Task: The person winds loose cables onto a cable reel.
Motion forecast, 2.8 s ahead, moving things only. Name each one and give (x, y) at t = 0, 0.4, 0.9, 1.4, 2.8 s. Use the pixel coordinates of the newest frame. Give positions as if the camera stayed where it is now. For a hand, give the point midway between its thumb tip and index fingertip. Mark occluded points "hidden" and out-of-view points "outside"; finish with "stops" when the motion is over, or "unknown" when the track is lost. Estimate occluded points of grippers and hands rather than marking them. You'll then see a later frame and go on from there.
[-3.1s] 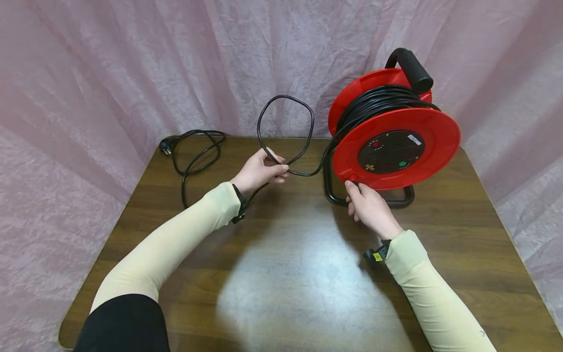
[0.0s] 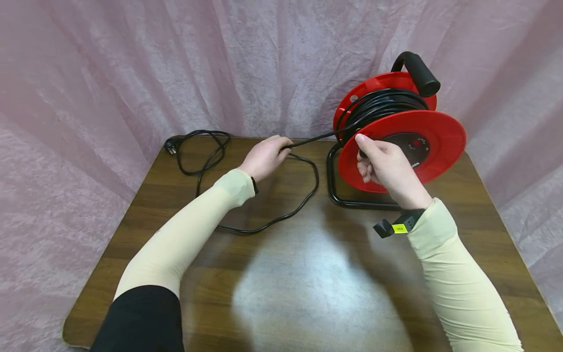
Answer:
right hand: (355, 151) (376, 143) (400, 134) (415, 134) unknown

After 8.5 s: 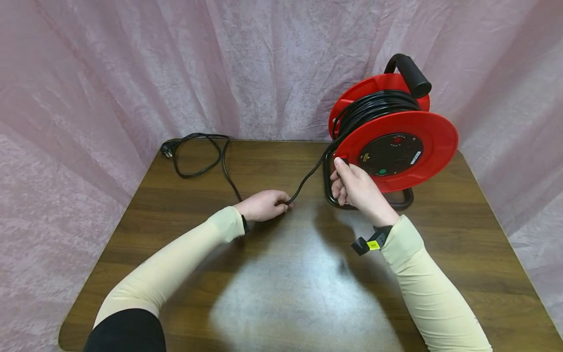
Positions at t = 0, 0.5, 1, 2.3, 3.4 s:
black power cable with plug: (290, 201) (292, 199) (290, 194) (281, 186) hidden
left hand: (287, 206) (289, 203) (287, 198) (279, 188) unknown
right hand: (331, 170) (338, 158) (362, 143) (410, 133) unknown

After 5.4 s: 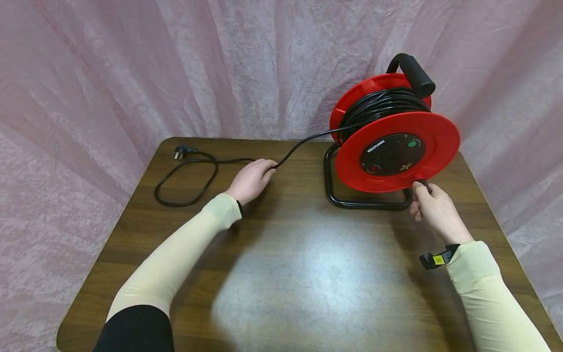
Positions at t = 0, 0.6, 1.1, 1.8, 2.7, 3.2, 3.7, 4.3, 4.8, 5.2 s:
black power cable with plug: (251, 160) (242, 162) (235, 171) (243, 174) (277, 160) (260, 170) (259, 170) (257, 166) (259, 162) (264, 162)
left hand: (275, 168) (275, 165) (275, 161) (294, 168) (273, 164) (258, 171) (255, 168) (254, 166) (256, 162) (260, 162)
right hand: (411, 190) (398, 196) (388, 199) (366, 201) (355, 199) (351, 197) (344, 195) (338, 189) (333, 183) (331, 177)

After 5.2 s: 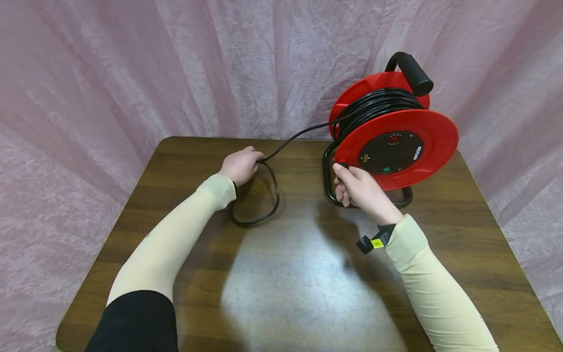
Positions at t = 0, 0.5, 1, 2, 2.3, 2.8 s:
black power cable with plug: (263, 161) (267, 159) (272, 156) (275, 151) (276, 150) hidden
left hand: (259, 162) (265, 158) (270, 156) (275, 149) (283, 149) unknown
right hand: (332, 176) (335, 167) (340, 159) (361, 141) (366, 138) unknown

